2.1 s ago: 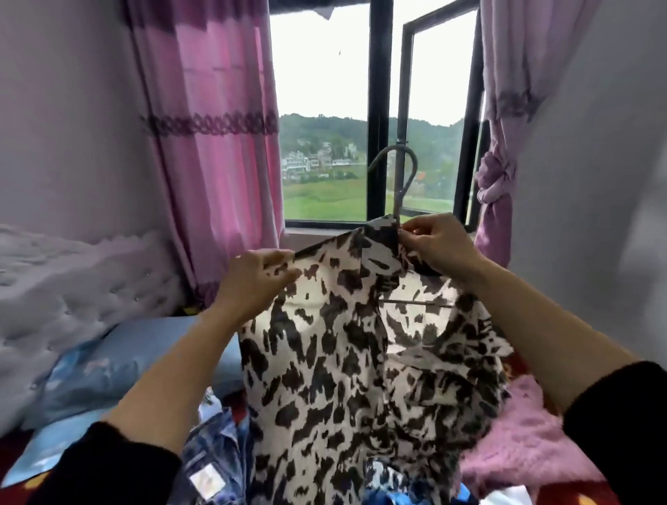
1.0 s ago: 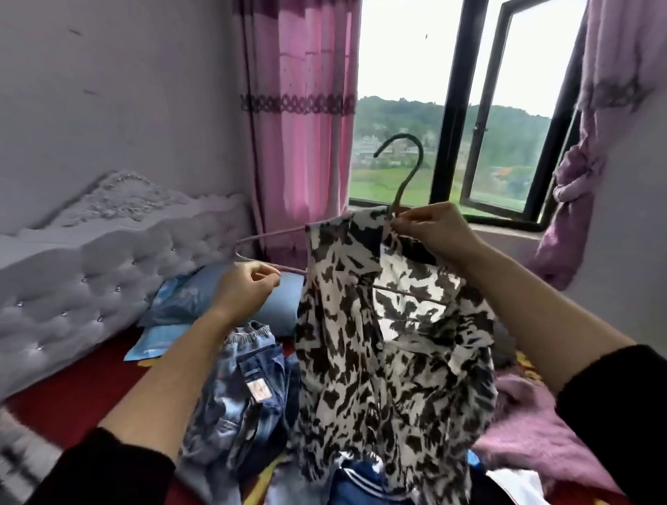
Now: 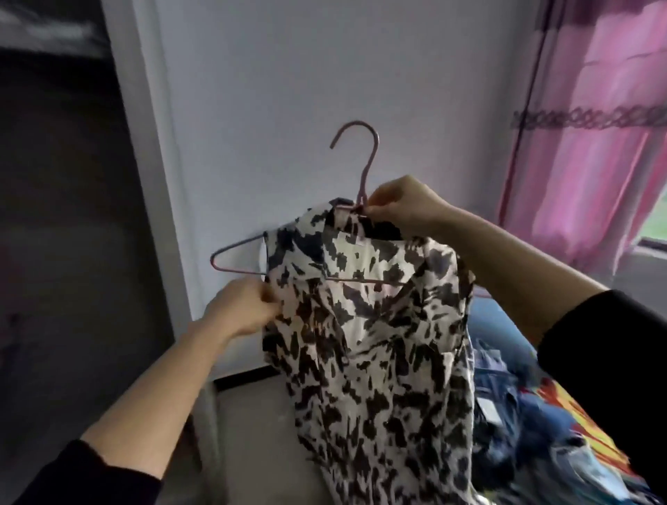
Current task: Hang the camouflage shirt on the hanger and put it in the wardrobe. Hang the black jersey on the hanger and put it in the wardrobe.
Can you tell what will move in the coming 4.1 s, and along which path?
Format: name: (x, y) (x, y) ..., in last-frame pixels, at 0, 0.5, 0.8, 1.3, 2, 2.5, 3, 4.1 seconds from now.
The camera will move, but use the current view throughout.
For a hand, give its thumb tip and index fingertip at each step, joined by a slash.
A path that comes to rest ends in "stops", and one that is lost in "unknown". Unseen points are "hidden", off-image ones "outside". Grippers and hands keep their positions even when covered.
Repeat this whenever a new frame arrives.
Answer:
camouflage shirt: (375, 359) (214, 332) (136, 336) (87, 284) (5, 215) outside outside outside
pink hanger: (360, 208) (147, 185) (63, 180) outside outside outside outside hidden
left hand: (286, 302)/(281, 307) (59, 228)/(70, 236) outside outside outside outside outside (45, 111)/(53, 95)
right hand: (364, 210)/(364, 216) (154, 188)/(157, 197) (68, 183)/(72, 192) outside outside outside outside (120, 132)/(127, 136)

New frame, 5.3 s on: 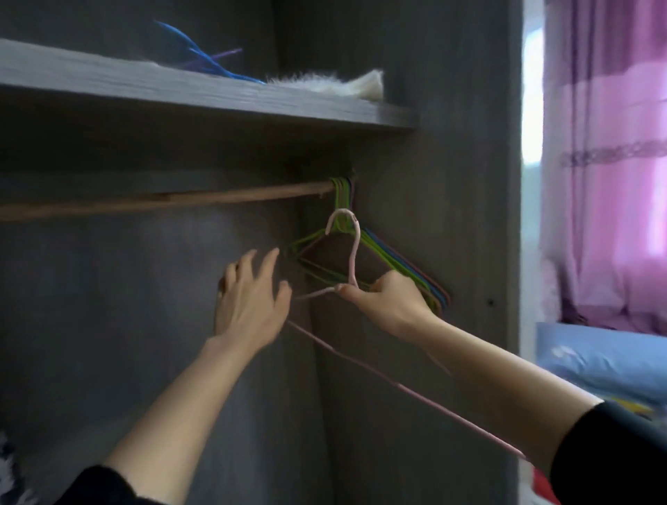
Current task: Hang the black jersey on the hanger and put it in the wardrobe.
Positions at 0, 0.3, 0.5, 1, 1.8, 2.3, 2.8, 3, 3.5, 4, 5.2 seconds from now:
pink hanger: (354, 292) (491, 410) outside hidden hidden hidden hidden hidden hidden hidden hidden
left hand: (284, 279)/(272, 245) (390, 378)/(379, 341) (549, 454)/(534, 408) outside outside outside unknown
right hand: (337, 281)/(375, 309) (470, 386)/(545, 448) (663, 477)/outside unknown

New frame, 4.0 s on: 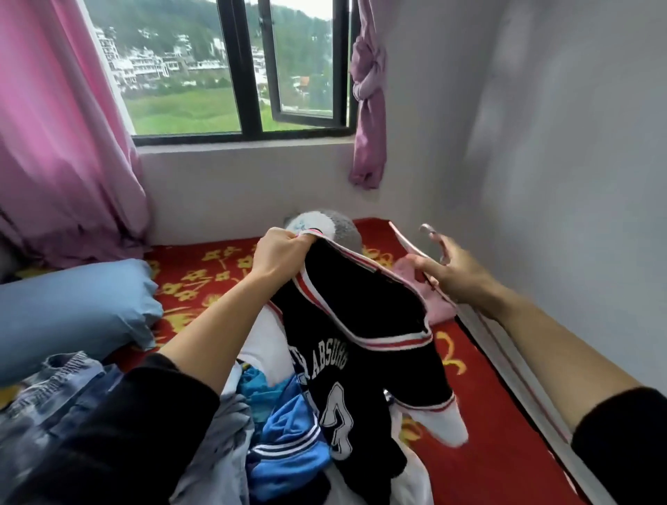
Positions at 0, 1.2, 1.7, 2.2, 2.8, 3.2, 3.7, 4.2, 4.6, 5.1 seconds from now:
pink hanger: (438, 266) (364, 191) (299, 97) outside hidden hidden hidden hidden hidden hidden
black jersey: (354, 359) (325, 332) (323, 343) outside hidden hidden hidden hidden hidden hidden
left hand: (315, 231)/(291, 253) (180, 208)/(171, 212) (113, 131)/(133, 148) outside unknown
right hand: (410, 255)/(419, 235) (345, 191)/(361, 210) (260, 99)/(284, 126) outside unknown

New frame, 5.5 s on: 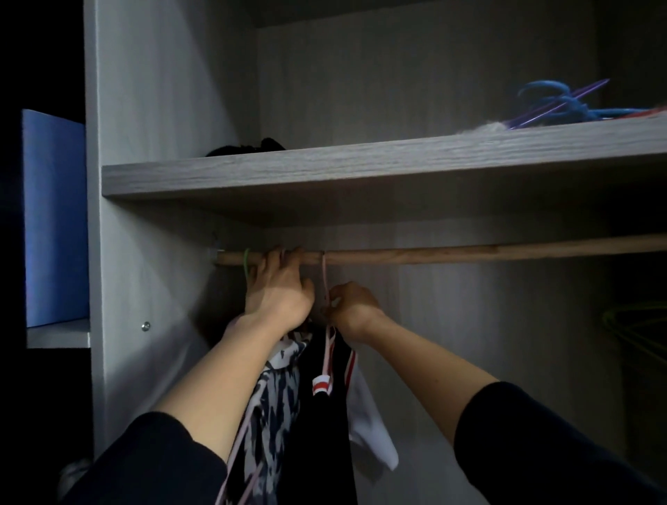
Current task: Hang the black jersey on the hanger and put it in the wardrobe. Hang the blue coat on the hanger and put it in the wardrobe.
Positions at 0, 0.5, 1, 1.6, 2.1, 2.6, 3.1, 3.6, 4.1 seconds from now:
black jersey: (328, 432) (401, 409) (401, 409) (401, 409) (401, 409) hidden hidden hidden hidden
left hand: (305, 275)/(296, 242) (459, 252)/(451, 221) (564, 268)/(554, 233) (562, 282)/(552, 239) outside unknown
right hand: (325, 306)/(326, 304) (480, 296)/(481, 282) outside outside outside unknown

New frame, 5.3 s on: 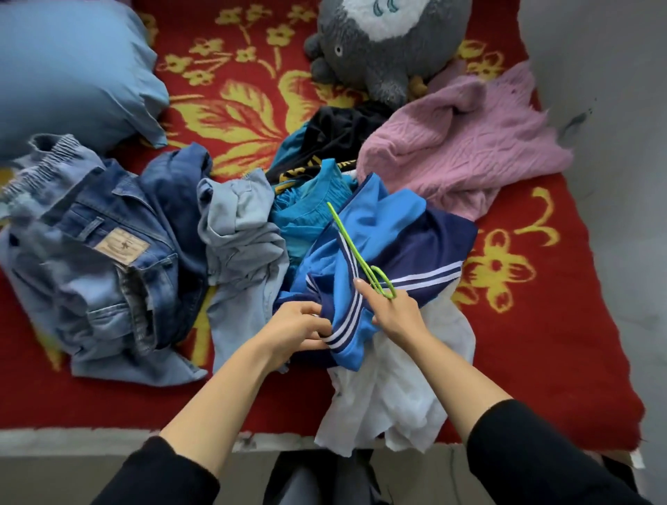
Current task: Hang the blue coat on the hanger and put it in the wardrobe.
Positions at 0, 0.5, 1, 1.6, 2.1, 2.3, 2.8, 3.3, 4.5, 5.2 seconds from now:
green hanger: (375, 281) (443, 236) outside outside (656, 59) (626, 97) (537, 234) (394, 199) (319, 171) outside
blue coat: (370, 260) (355, 307) (410, 342) (413, 174) (351, 299) (326, 306) (346, 312) (297, 323) (312, 308) (290, 247)
left hand: (329, 333)/(329, 322) (323, 304)/(315, 309) (456, 104)/(448, 118) unknown
right hand: (355, 281)/(367, 309) (405, 238)/(406, 242) (631, 152)/(616, 115) outside (557, 81)/(622, 105) (652, 23)/(584, 130) (505, 206)/(514, 273) (364, 164)/(381, 244) (550, 253)/(526, 233) (464, 109)/(454, 23)

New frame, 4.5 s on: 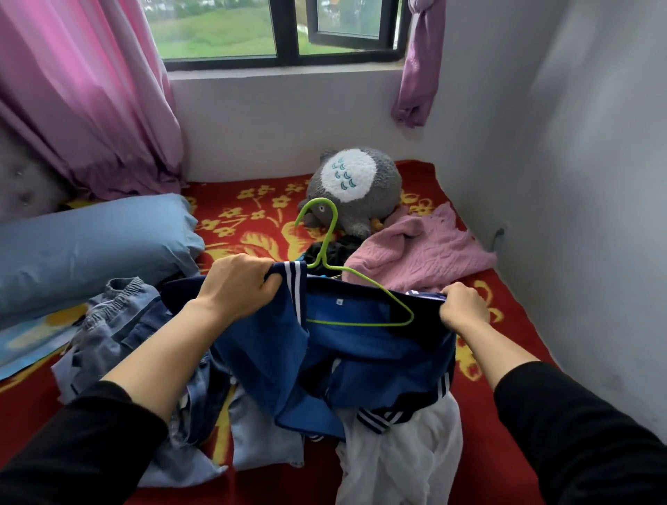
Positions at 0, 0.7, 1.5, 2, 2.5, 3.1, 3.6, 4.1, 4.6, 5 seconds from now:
green hanger: (323, 271) (299, 163) outside outside hidden hidden hidden hidden hidden hidden
blue coat: (323, 349) (315, 297) (225, 262) (149, 447) hidden hidden hidden hidden hidden hidden
left hand: (276, 270)/(257, 285) (257, 180)/(257, 192) outside outside unknown
right hand: (451, 307)/(439, 299) (359, 249)/(360, 225) outside outside/(4, 18) unknown

